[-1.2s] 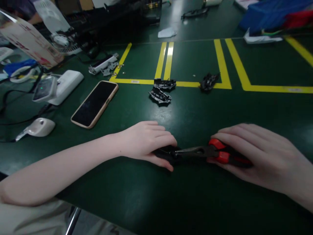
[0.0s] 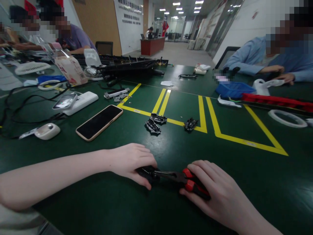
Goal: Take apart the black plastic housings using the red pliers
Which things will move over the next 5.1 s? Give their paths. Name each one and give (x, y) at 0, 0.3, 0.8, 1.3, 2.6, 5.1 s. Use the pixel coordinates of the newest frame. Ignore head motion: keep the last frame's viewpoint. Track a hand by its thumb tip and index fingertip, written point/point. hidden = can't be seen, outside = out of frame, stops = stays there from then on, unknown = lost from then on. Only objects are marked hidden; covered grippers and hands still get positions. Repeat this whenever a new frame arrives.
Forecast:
red-handled needle-nose pliers: (186, 180) (186, 176) (185, 165) (183, 161) (184, 158) (186, 159)
black plastic housing: (148, 173) (146, 170) (147, 170) (143, 168) (145, 165) (145, 165)
left hand: (151, 190)/(153, 170) (148, 189)/(154, 167) (147, 186)/(157, 168) (143, 182)/(160, 158) (142, 156)/(153, 142) unknown
right hand: (186, 187)/(185, 169) (185, 185)/(186, 167) (186, 175)/(188, 159) (186, 169)/(190, 156) (188, 172)/(189, 157) unknown

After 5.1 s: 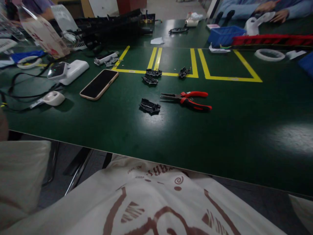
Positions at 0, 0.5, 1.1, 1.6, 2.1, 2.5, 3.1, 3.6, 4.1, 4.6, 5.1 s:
red-handled needle-nose pliers: (184, 99) (184, 99) (186, 101) (190, 97) (194, 104) (175, 99) (178, 98) (177, 100) (176, 104) (173, 107) (172, 108)

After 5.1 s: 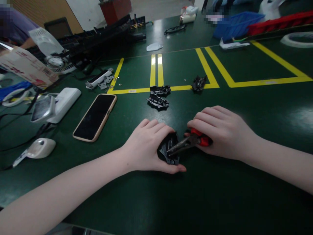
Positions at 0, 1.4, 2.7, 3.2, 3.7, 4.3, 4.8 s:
black plastic housing: (169, 149) (167, 140) (167, 141) (167, 136) (167, 141) (167, 139) (167, 137)
left hand: (186, 173)/(174, 137) (182, 159)/(167, 127) (187, 165)/(171, 128) (182, 155)/(174, 116) (188, 165)/(176, 124) (186, 163)/(176, 122) (185, 160)/(176, 118)
right hand: (192, 133)/(191, 128) (194, 128)/(193, 123) (192, 131)/(197, 130) stops

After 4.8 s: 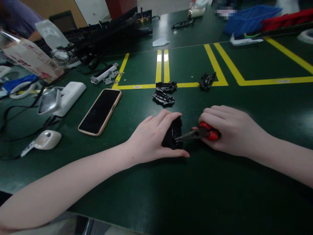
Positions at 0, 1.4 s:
red-handled needle-nose pliers: (202, 132) (206, 125)
black plastic housing: (173, 134) (169, 125)
left hand: (191, 157)/(183, 115) (185, 142)/(169, 111)
right hand: (201, 131)/(204, 129) (204, 124)/(209, 123)

